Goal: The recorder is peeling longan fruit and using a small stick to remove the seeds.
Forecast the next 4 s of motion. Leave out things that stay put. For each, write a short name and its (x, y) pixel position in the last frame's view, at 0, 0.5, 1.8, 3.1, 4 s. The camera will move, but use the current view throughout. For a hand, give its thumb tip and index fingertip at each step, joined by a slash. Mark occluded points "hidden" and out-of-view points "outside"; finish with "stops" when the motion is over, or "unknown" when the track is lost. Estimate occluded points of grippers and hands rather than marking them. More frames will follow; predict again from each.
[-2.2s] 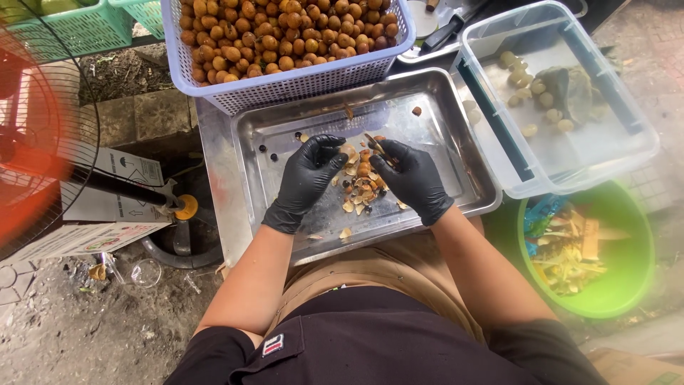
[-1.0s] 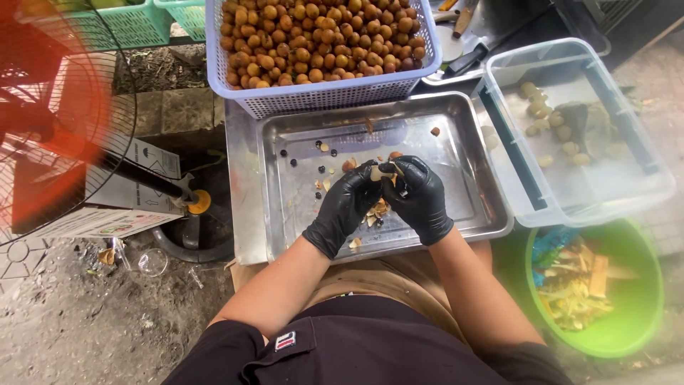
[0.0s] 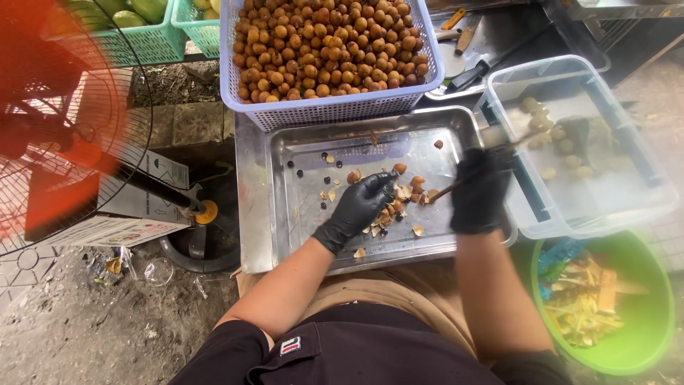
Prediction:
small wooden pitting stick: (476, 173) (442, 202) (433, 202) (410, 182) (404, 171)
longan fruit: hidden hidden (368, 180) (380, 170) (382, 178)
left hand: (391, 190)/(393, 177) (270, 89)/(255, 93) (362, 181)/(372, 171) (382, 183)/(380, 157) (381, 187)/(376, 148)
right hand: (496, 145)/(490, 140) (465, 165)/(438, 151) (390, 201)/(373, 174) (389, 185)/(389, 174) (391, 172)/(389, 167)

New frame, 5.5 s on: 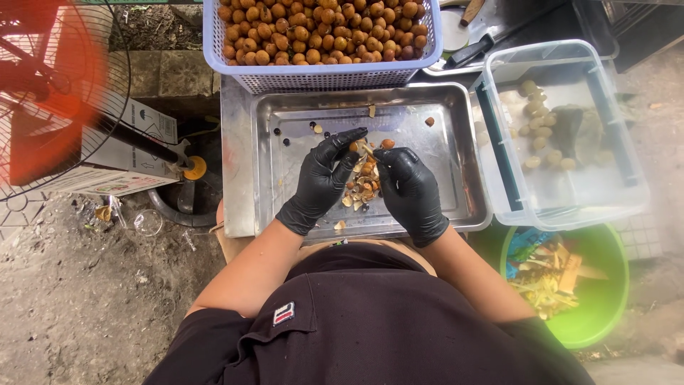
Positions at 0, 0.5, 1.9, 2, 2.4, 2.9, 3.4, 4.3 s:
small wooden pitting stick: (393, 172) (407, 189) (385, 173) (383, 165) (382, 166) (392, 145) (398, 164) (447, 166)
longan fruit: (357, 147) (352, 172) (361, 163) (360, 158) (358, 156) (365, 152) (375, 151) (477, 115)
left hand: (358, 154)/(361, 131) (357, 147)/(345, 176) (359, 152)/(365, 146) (356, 148)/(367, 153) (356, 138)/(359, 162) (365, 159)/(369, 143) (361, 153)/(364, 146) (372, 166)/(373, 149)
right hand: (379, 167)/(376, 157) (373, 183)/(368, 171) (378, 171)/(372, 171) (375, 165)/(373, 163) (375, 163)/(371, 165) (383, 157)/(384, 142) (389, 148)/(385, 149) (485, 121)/(474, 120)

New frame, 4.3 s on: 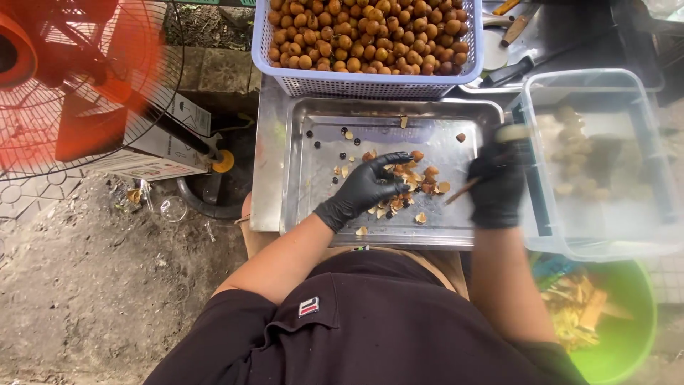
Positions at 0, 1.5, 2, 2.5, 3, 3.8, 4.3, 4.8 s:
small wooden pitting stick: (476, 182) (435, 177) (460, 180) (426, 180) (421, 166) (414, 169) (421, 177) (437, 195)
longan fruit: hidden (382, 132) (392, 144) (391, 155) (396, 151) (392, 149) (392, 150) (390, 159)
left hand: (401, 175)/(402, 159) (367, 131)/(384, 121) (385, 146)/(397, 135) (386, 156)/(397, 149) (394, 164)/(397, 141) (387, 158)/(392, 138) (390, 165)/(391, 143) (384, 154)/(391, 152)
right hand: (519, 139)/(508, 137) (414, 172)/(410, 133) (418, 166)/(400, 135) (418, 164)/(412, 146) (405, 168)/(409, 149) (414, 179)/(412, 163) (408, 173)/(406, 157) (408, 180)/(404, 162)

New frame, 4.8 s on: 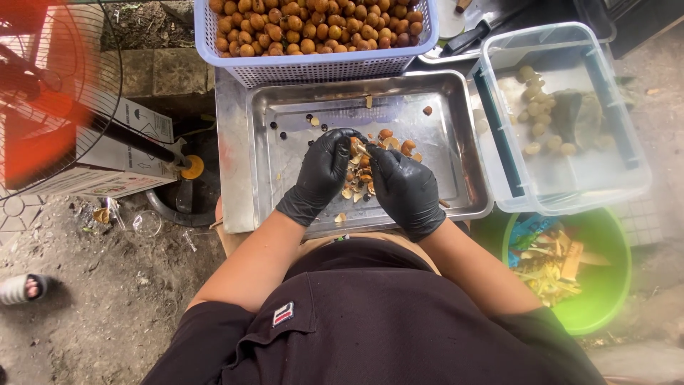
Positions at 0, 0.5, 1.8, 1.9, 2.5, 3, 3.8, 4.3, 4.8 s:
small wooden pitting stick: (404, 175) (403, 172) (384, 159) (390, 150) (389, 125) (370, 143) (446, 167) (398, 175) (341, 170)
left hand: (348, 140)/(355, 137) (349, 139)/(350, 138) (337, 136)/(345, 136) (344, 141)/(346, 132) (343, 134)/(346, 128) (348, 136)/(348, 125) (309, 49)/(304, 48) (323, 59)/(317, 59) (284, 56)/(281, 52)
right hand: (374, 164)/(367, 146) (370, 162)/(366, 150) (375, 159)/(374, 157) (375, 163)/(381, 149) (367, 135)/(367, 130) (358, 142)/(356, 121) (475, 123)/(454, 118) (417, 136)/(382, 140) (334, 150)/(317, 129)

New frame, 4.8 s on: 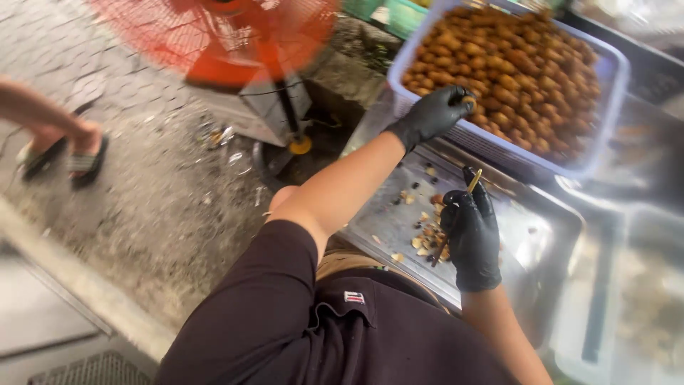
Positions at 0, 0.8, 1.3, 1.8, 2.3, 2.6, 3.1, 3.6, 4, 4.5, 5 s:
small wooden pitting stick: (456, 216) (384, 191) (521, 273) (518, 290) (481, 262) (483, 250) (484, 249) (489, 263) (495, 283) (504, 286) (485, 261)
longan fruit: (468, 103) (362, 170) (474, 208) (474, 224) (458, 219) (472, 219) (490, 222) (476, 226) (443, 231) (455, 233) (464, 231)
left hand: (470, 106)/(468, 101) (352, 171)/(364, 166) (466, 204)/(479, 206) (473, 227)/(483, 222) (455, 212)/(462, 222) (465, 216)/(479, 215) (482, 229)/(497, 216) (476, 221)/(484, 221) (473, 219)/(439, 233) (476, 213)/(445, 227) (476, 217)/(447, 231)
right hand: (466, 198)/(462, 173) (381, 195)/(372, 170) (488, 247)/(503, 209) (487, 257)/(490, 224) (484, 253)/(489, 233) (476, 256)/(484, 243) (480, 251)/(482, 242) (480, 248)/(485, 242) (462, 252)/(470, 243) (470, 251)/(479, 241) (470, 253)/(465, 245)

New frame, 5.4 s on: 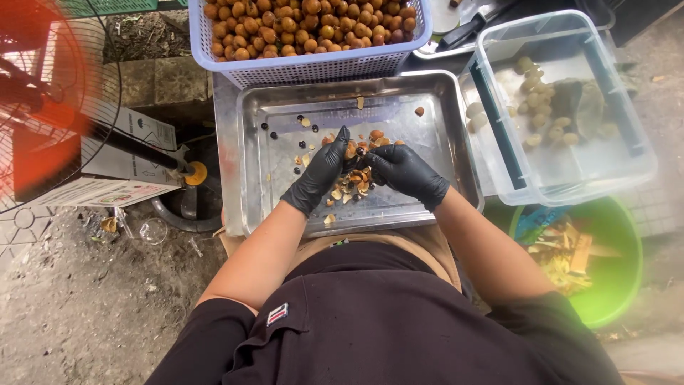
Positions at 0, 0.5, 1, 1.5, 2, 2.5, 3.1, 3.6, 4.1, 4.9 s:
small wooden pitting stick: (379, 158) (379, 146) (376, 153) (379, 153) (400, 134) (384, 156) (412, 128) (510, 137) (415, 181) (403, 153)
longan fruit: (351, 150) (359, 146) (360, 142) (360, 137) (371, 138) (365, 149) (386, 130) hidden hidden hidden
left hand: (342, 137)/(356, 152) (355, 152)/(359, 139) (349, 141)/(350, 131) (362, 150)/(365, 141) (358, 139)/(364, 135) (358, 143)/(369, 143) (352, 138)/(358, 136) (361, 110)/(349, 108) (340, 47)/(344, 40) (354, 94)/(357, 71)
right hand: (368, 158)/(363, 165) (365, 154)/(362, 140) (362, 148)/(364, 127) (366, 148)/(369, 137) (377, 141)/(378, 128) (371, 150)/(371, 143) (391, 134)/(394, 121) (533, 110)/(528, 103) (426, 134)/(405, 126) (398, 151)/(389, 124)

